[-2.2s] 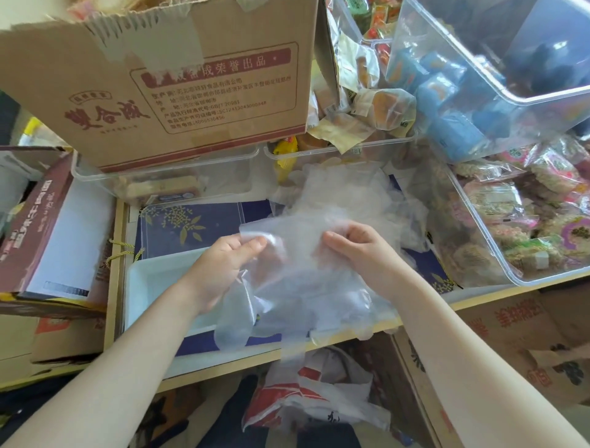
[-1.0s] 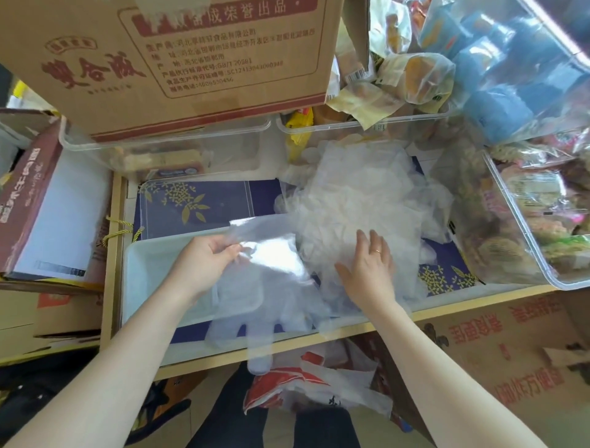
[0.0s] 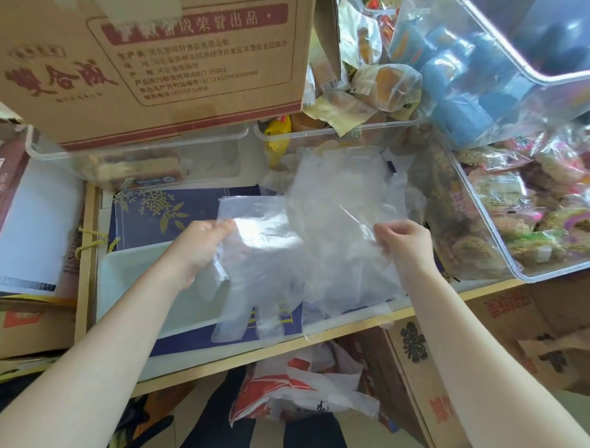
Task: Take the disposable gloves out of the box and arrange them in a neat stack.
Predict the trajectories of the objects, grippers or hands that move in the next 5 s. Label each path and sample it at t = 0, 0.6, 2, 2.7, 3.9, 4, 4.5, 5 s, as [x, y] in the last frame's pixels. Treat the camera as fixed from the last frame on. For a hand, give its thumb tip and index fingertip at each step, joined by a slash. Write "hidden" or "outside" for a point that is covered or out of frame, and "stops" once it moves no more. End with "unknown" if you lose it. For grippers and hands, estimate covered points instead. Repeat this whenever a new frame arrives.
stack of clear disposable gloves: [260, 259] [255, 248] [248, 257] [260, 219] [268, 259] [266, 258] [277, 260] [251, 271]
clear disposable glove: [346, 240] [364, 228] [274, 271] [304, 259] hidden hidden hidden hidden
left hand: [235, 219]/[242, 236] [230, 208]/[244, 216] [223, 214]/[229, 220] [241, 188]/[262, 192] [250, 230]/[270, 242] [251, 229]/[269, 241] [251, 235]/[258, 233] [228, 235]/[233, 236]
right hand: [376, 230]/[377, 235] [390, 159]/[372, 162] [311, 347]/[298, 311] [296, 185]/[323, 213] [308, 197]/[304, 213] [298, 202]/[293, 216] [308, 225]/[301, 226] [326, 230]/[332, 229]

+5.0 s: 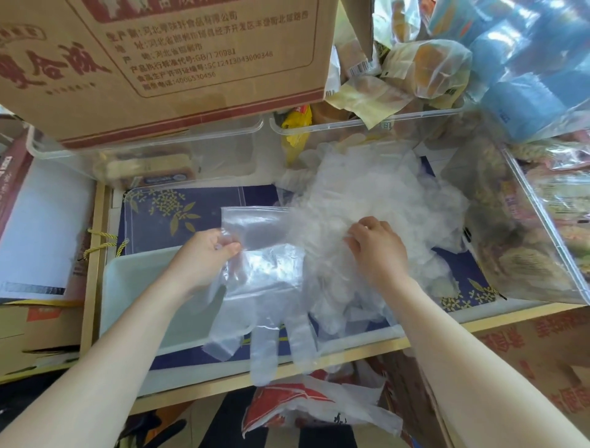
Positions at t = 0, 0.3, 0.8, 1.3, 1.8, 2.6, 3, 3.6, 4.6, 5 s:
stack of clear disposable gloves: [264, 282] [271, 265] [279, 266] [274, 286] [271, 274] [286, 266] [289, 276] [272, 273] [290, 259] [284, 274]
clear disposable glove: [336, 245] [354, 252] [299, 286] [288, 286] [305, 265] hidden hidden hidden hidden hidden
clear disposable glove: hidden hidden hidden hidden hidden hidden hidden [339, 255] [311, 241] [294, 228]
left hand: [239, 241]/[245, 242] [246, 232]/[252, 234] [263, 232]/[274, 233] [265, 235]/[279, 237] [252, 224]/[265, 229] [242, 265]/[273, 243] [268, 245]/[251, 249] [236, 230]/[236, 239] [270, 220]/[287, 230] [267, 228]/[282, 227]
right hand: [349, 235]/[355, 234] [384, 206]/[383, 231] [301, 256]/[286, 253] [268, 260]/[264, 234] [325, 233]/[324, 247] [311, 243]/[305, 247] [325, 245]/[305, 243] [347, 248]/[350, 238] [309, 234]/[305, 210] [285, 222]/[323, 168]

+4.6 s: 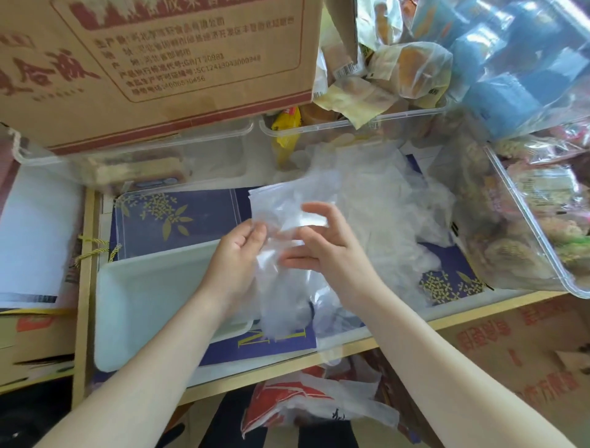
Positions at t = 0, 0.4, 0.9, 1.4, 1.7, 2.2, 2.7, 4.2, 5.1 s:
stack of clear disposable gloves: [284, 259] [278, 273] [286, 262] [273, 257] [277, 256] [283, 251] [245, 247] [275, 272] [282, 265]
clear disposable glove: [304, 240] [287, 228] [309, 252] [300, 251] [304, 264] hidden hidden hidden hidden
clear disposable glove: hidden hidden hidden hidden hidden hidden [341, 235] [384, 193] [330, 237]
left hand: [263, 220]/[280, 230] [260, 229]/[275, 227] [251, 217]/[267, 222] [260, 238]/[266, 235] [251, 226]/[268, 221] [265, 227]/[257, 227] [198, 205]/[198, 210] [245, 225]/[252, 220] [264, 218]/[278, 218]
right hand: [302, 233]/[297, 210] [278, 222]/[313, 168] [346, 201]/[346, 212] [331, 193]/[333, 202] [318, 196]/[326, 204] [318, 195]/[327, 191] [332, 240]/[342, 220] [431, 172]/[410, 211] [361, 207]/[362, 215]

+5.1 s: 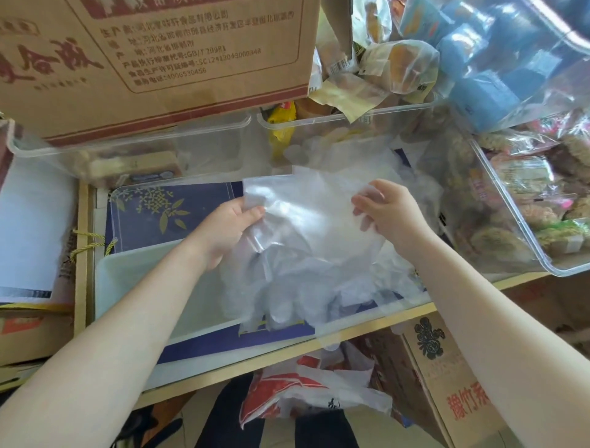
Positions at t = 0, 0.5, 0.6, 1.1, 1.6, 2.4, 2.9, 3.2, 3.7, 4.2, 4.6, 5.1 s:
stack of clear disposable gloves: [281, 254] [266, 200] [275, 193] [284, 218] [282, 224] [306, 234] [327, 218] [311, 230] [299, 227] [297, 225] [307, 210] [309, 238]
clear disposable glove: [327, 226] [378, 228] [343, 231] [303, 228] hidden hidden hidden hidden hidden hidden hidden hidden
left hand: [263, 208]/[277, 208] [247, 174]/[260, 177] [264, 176]/[274, 175] [279, 191]/[296, 181] [269, 195]/[296, 201] [273, 201]/[289, 205] [279, 243]/[282, 233] [286, 260]/[288, 253] [258, 221]/[276, 231] [270, 232]/[277, 229] [267, 221]/[278, 215] [259, 213]/[277, 222]
right hand: [356, 197]/[357, 204] [388, 143]/[398, 163] [334, 159]/[350, 175] [297, 168]/[301, 172] [282, 207]/[267, 176] [331, 184]/[331, 193] [353, 169]/[348, 175] [335, 191]/[332, 202] [324, 224]/[324, 223] [325, 215]/[326, 221] [334, 217]/[337, 228] [348, 219]/[346, 215]

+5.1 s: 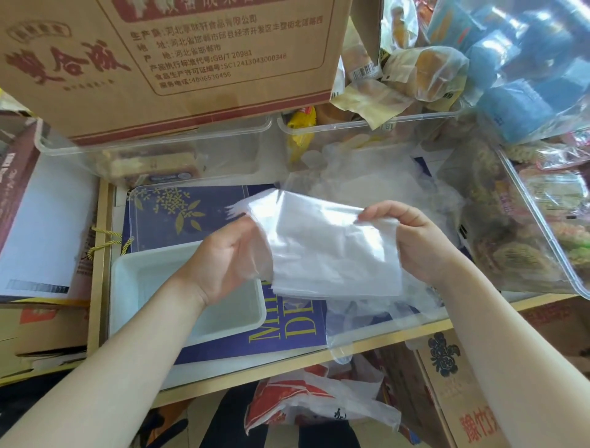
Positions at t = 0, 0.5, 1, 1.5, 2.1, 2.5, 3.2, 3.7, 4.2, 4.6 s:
stack of clear disposable gloves: [327, 248] [315, 250] [321, 244] [329, 247] [320, 239] [281, 268] [184, 294] [183, 293] [192, 294] [194, 290]
left hand: [277, 220]/[296, 231] [286, 217]/[282, 225] [271, 214]/[232, 184] [297, 234]/[303, 229] [285, 249]/[293, 238] [242, 250]/[240, 239] [160, 265]/[179, 259] [149, 310]/[167, 277] [164, 297]/[183, 283] [288, 244]/[302, 241]
right hand: [367, 229]/[367, 226] [363, 237]/[346, 214] [382, 251]/[348, 241] [385, 240]/[344, 238] [355, 222]/[355, 216] [319, 229]/[319, 229] [233, 272]/[239, 252] [230, 291]/[218, 264] [244, 294]/[239, 292] [365, 245]/[384, 216]

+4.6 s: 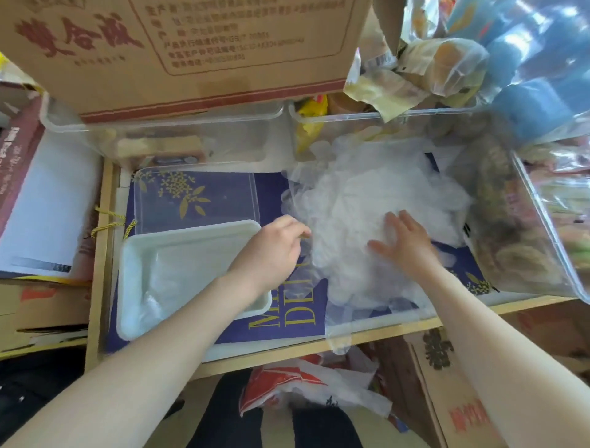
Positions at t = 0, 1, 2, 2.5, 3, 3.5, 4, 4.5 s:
clear disposable glove: hidden [407, 262] [378, 244] [363, 266] [329, 263] [272, 266] [281, 273] [314, 265]
clear disposable glove: hidden hidden hidden hidden hidden hidden [359, 245] [380, 259]
left hand: [294, 234]/[308, 232] [382, 232]/[381, 237] [349, 184]/[343, 193] [344, 200]/[349, 207] [318, 209]/[323, 221] [248, 218]/[261, 220] [280, 212]/[284, 215] [296, 194]/[310, 204]
right hand: [369, 239]/[390, 212] [417, 223]/[426, 229] [446, 151]/[441, 165] [421, 211]/[410, 204] [353, 212]/[359, 215] [358, 215]/[374, 191] [371, 213]/[381, 203] [376, 237]/[387, 218]

